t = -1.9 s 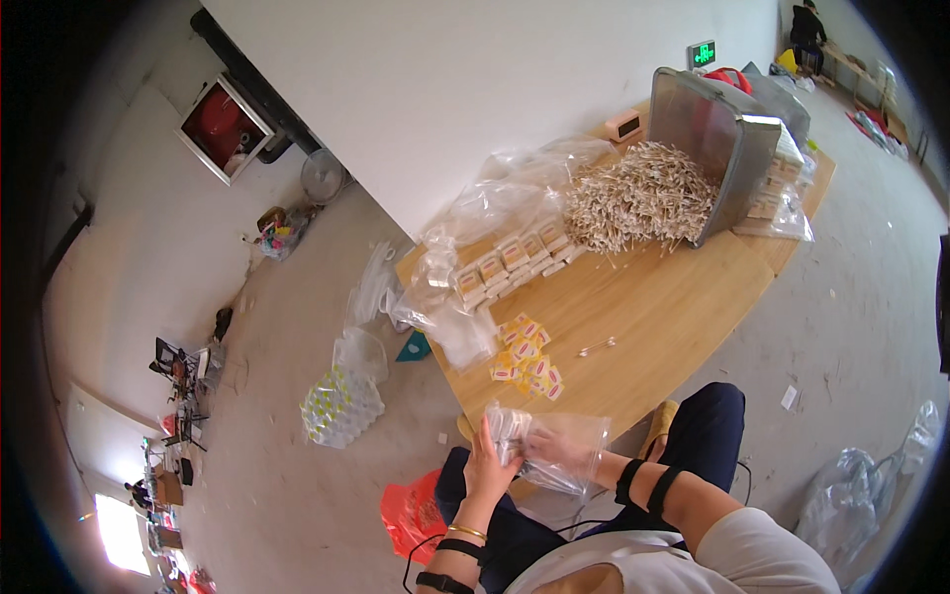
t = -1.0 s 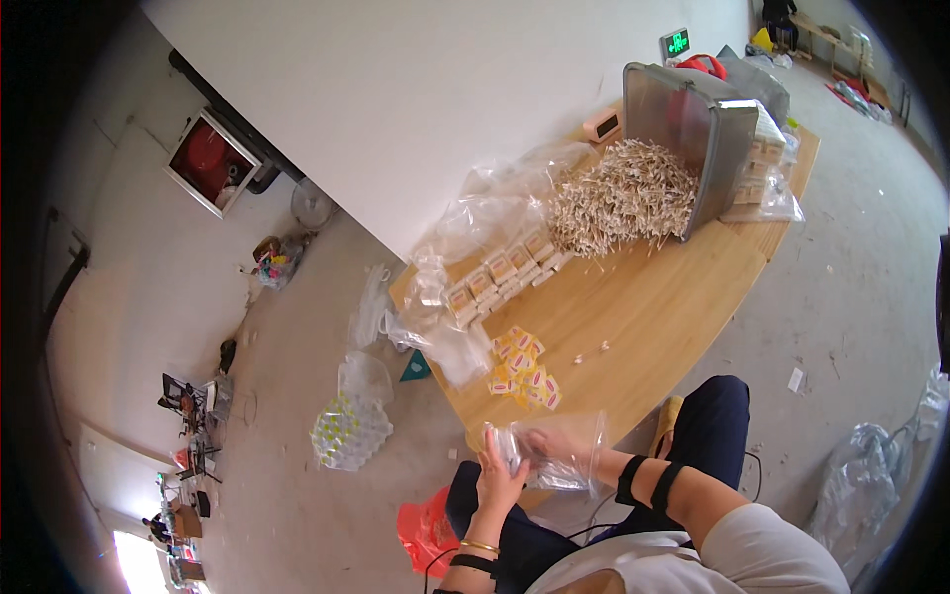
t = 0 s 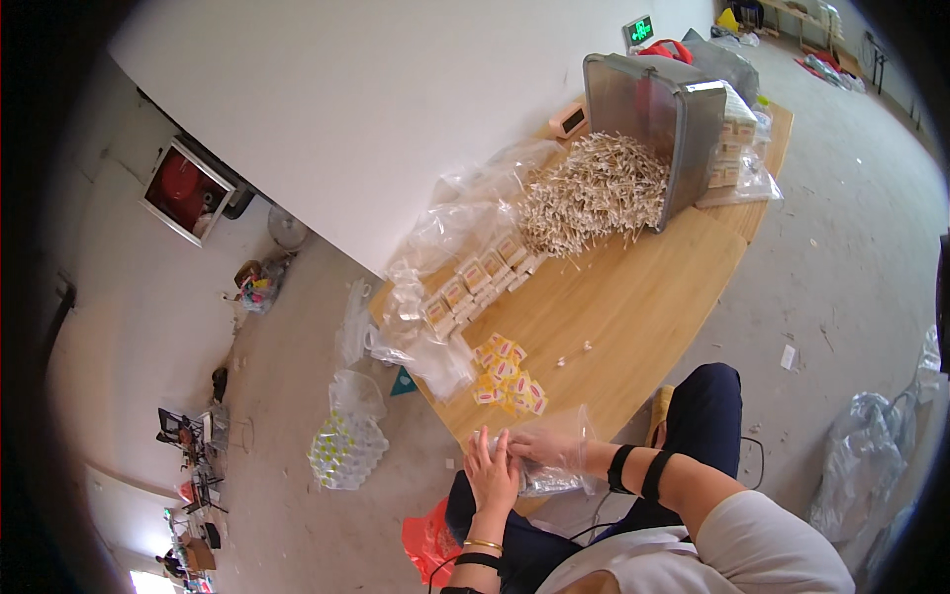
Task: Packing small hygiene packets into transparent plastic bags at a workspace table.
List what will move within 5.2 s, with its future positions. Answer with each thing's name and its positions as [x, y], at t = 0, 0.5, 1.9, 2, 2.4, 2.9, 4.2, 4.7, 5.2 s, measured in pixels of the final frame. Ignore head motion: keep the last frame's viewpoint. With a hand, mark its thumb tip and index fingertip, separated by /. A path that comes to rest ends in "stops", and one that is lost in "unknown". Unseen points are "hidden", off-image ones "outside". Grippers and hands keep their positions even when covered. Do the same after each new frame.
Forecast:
clear zip plastic bag: [534, 457] [543, 451] [558, 448] [559, 454] [555, 446] [551, 445] [530, 444] stops
small cotton swab packets: hidden hidden [465, 272] [466, 277] [636, 362] [613, 428] [530, 438] [528, 444] [531, 447]
left hand: [514, 461]/[506, 433] [529, 462]/[511, 435] [549, 450]/[525, 431] [543, 453]/[522, 436] [541, 451]/[518, 428] [533, 451]/[513, 428] [534, 460]/[509, 431] [511, 444]/[512, 429] [522, 444]/[513, 428]
right hand: [520, 468]/[504, 452] [589, 441]/[582, 434] [465, 285]/[481, 275] [468, 286]/[483, 273] [644, 367]/[643, 343] [608, 433]/[614, 423] [533, 453]/[519, 441] [524, 432]/[519, 433] [526, 441]/[524, 435]

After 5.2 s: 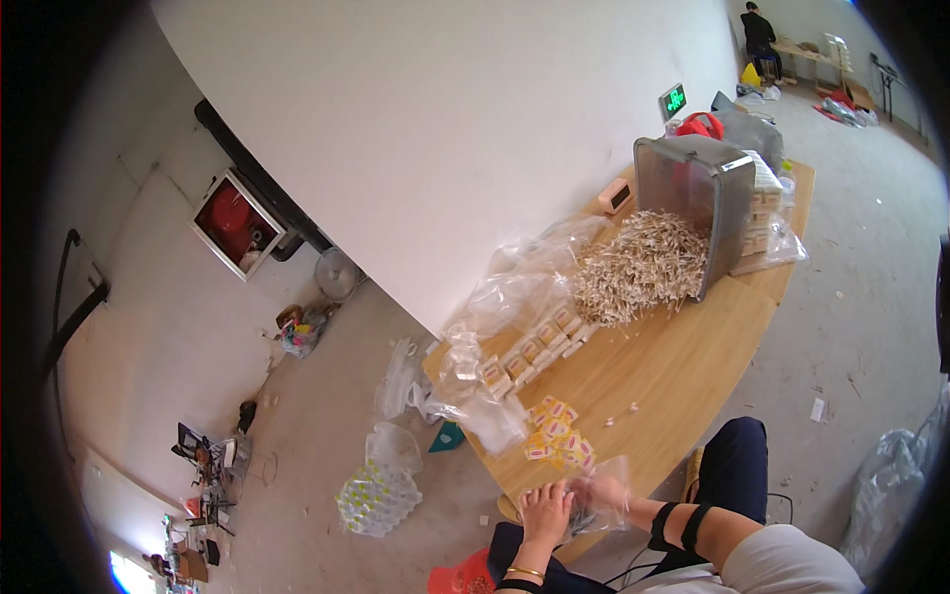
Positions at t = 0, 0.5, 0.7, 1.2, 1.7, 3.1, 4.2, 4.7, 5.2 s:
clear zip plastic bag: [579, 499] [579, 504] [587, 499] [595, 500] [605, 503] [591, 497] [562, 520] [573, 513] [581, 512]
small cotton swab packets: [494, 373] [494, 373] [494, 373] [494, 373] [497, 377] [626, 490] [557, 533] [558, 521] [562, 511]
left hand: [570, 496]/[562, 481] [572, 500]/[566, 484] [579, 500]/[572, 484] [586, 497]/[577, 484] [594, 498]/[585, 482] [581, 494]/[573, 481] [604, 541]/[593, 545] [552, 530]/[512, 506] [573, 530]/[526, 497]
right hand: [572, 495]/[569, 489] [570, 503]/[567, 491] [585, 501]/[579, 491] [549, 391]/[555, 386] [498, 384]/[520, 368] [626, 493]/[628, 476] [568, 533]/[549, 521] [565, 509]/[558, 520] [567, 524]/[560, 525]

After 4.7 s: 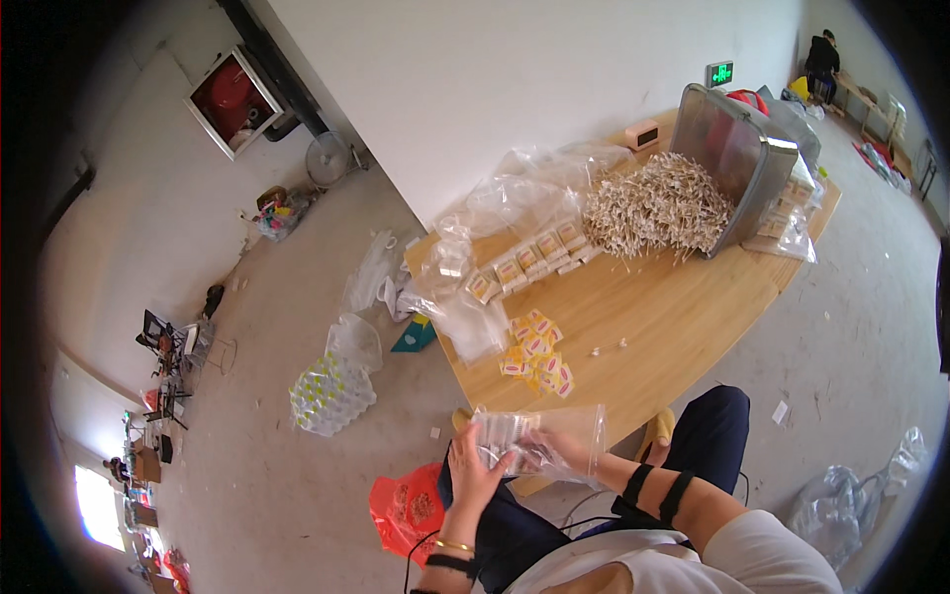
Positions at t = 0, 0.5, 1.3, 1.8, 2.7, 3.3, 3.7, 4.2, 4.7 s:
clear zip plastic bag: [537, 443] [545, 444] [552, 446] [550, 440] [543, 444] [555, 441] [551, 439] [555, 435] [563, 434]
left hand: [514, 457]/[476, 422] [533, 461]/[492, 416] [535, 466]/[512, 417] [543, 447]/[529, 412] [571, 429]/[570, 411] [511, 448]/[493, 421] [534, 457]/[518, 423] [556, 451]/[548, 416] [561, 448]/[552, 422]
right hand: [529, 436]/[518, 448] [526, 453]/[519, 453] [546, 465]/[538, 456] [550, 444]/[535, 418] [550, 453]/[538, 435] [555, 457]/[540, 436] [555, 454]/[537, 434] [578, 446]/[573, 437] [494, 286]/[502, 281]

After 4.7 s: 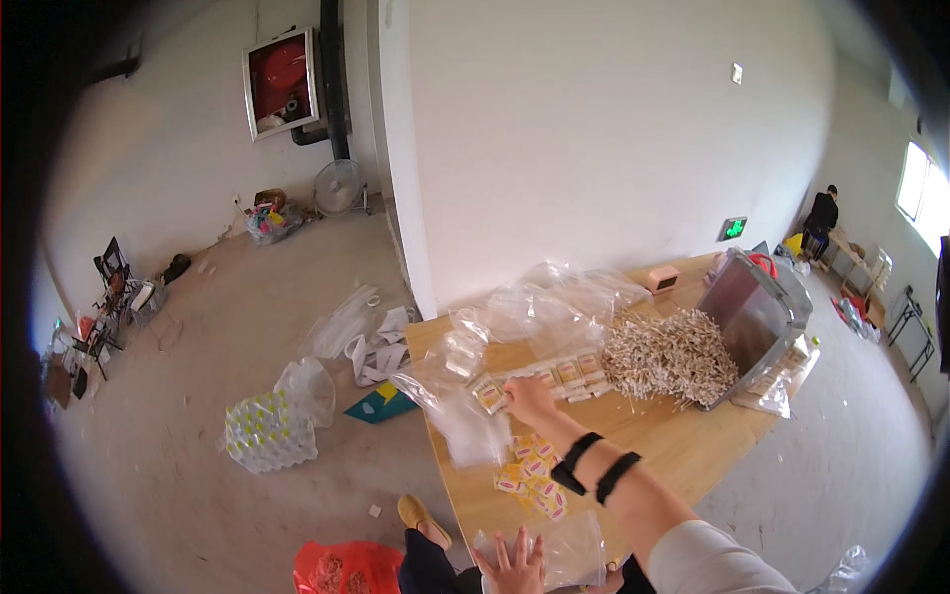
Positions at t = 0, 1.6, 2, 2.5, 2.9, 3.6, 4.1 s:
clear zip plastic bag: [549, 554] [548, 553] [543, 550] [522, 546] [522, 551] [519, 552] [514, 552]
small cotton swab packets: [488, 394] [487, 378] [638, 508] [556, 539] [539, 545] [529, 543] [519, 547]
left hand: [545, 566]/[540, 542] [544, 570]/[540, 545] [535, 558]/[533, 534] [524, 559]/[528, 534] [527, 568]/[539, 543] [529, 571]/[546, 547] [527, 539]/[520, 534]
right hand: [502, 396]/[508, 392] [489, 394]/[501, 370] [639, 514]/[646, 496] [537, 549]/[533, 543] [534, 549]/[528, 535] [522, 566]/[512, 536] [521, 559]/[511, 535]

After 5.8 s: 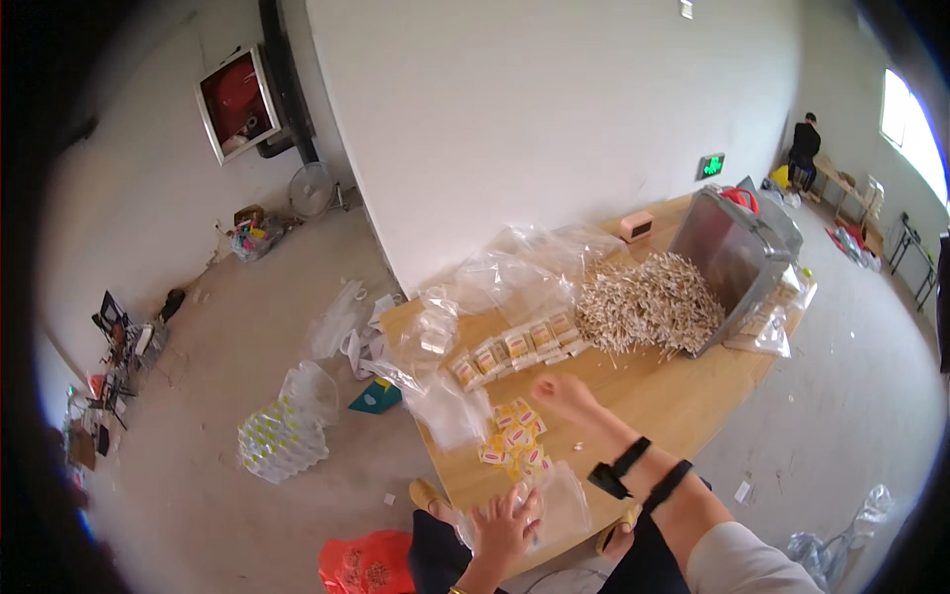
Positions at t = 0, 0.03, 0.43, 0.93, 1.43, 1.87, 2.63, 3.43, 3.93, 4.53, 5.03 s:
clear zip plastic bag: [534, 511] [536, 511] [525, 520] [537, 519] [533, 507] [519, 513] [513, 529] [520, 532] [520, 531] [526, 526] [525, 524]
small cotton swab packets: [488, 356] [488, 356] [503, 348] [488, 339] [627, 462] [549, 493] [534, 523] [518, 524] [516, 522] hidden hidden
left hand: [540, 521]/[535, 491] [543, 521]/[537, 491] [558, 527]/[548, 493] [561, 527]/[548, 494] [546, 520]/[537, 487] [540, 528]/[528, 488] [570, 563]/[554, 570] [519, 572]/[499, 512] [516, 564]/[506, 509] [544, 543]/[529, 508] [540, 536]/[542, 508]
right hand: [538, 398]/[540, 396] [525, 385]/[527, 382] [473, 371]/[492, 349] [492, 347]/[505, 330] [635, 470]/[641, 450] [547, 515]/[540, 504] [529, 544]/[518, 534] [532, 545]/[523, 532] [530, 546]/[534, 529] [541, 538]/[530, 529] [536, 540]/[526, 532]

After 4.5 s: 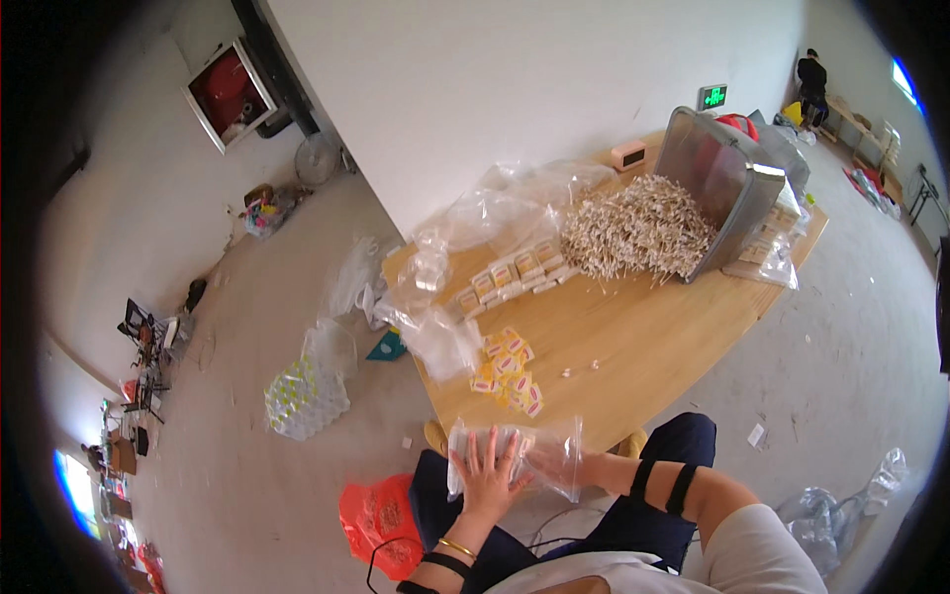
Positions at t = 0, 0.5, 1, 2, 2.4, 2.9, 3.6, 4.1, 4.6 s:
small cotton swab packets: [525, 263] [525, 263] [525, 263] [522, 262] [605, 346] [569, 432] [530, 431] hidden hidden
left hand: [532, 476]/[515, 439] [529, 469]/[528, 440] [525, 461]/[525, 438] [553, 468]/[549, 447] [544, 461]/[543, 441] [534, 457]/[539, 435] [537, 450]/[516, 413] [547, 459]/[538, 425] [560, 466]/[546, 431]
right hand: [534, 473]/[524, 464] [533, 476]/[524, 468] [539, 467]/[525, 460] [528, 271]/[549, 253] [618, 365]/[621, 339] [555, 441]/[556, 432] [533, 439]/[534, 431] [571, 364]/[576, 372] [543, 256]/[566, 253]

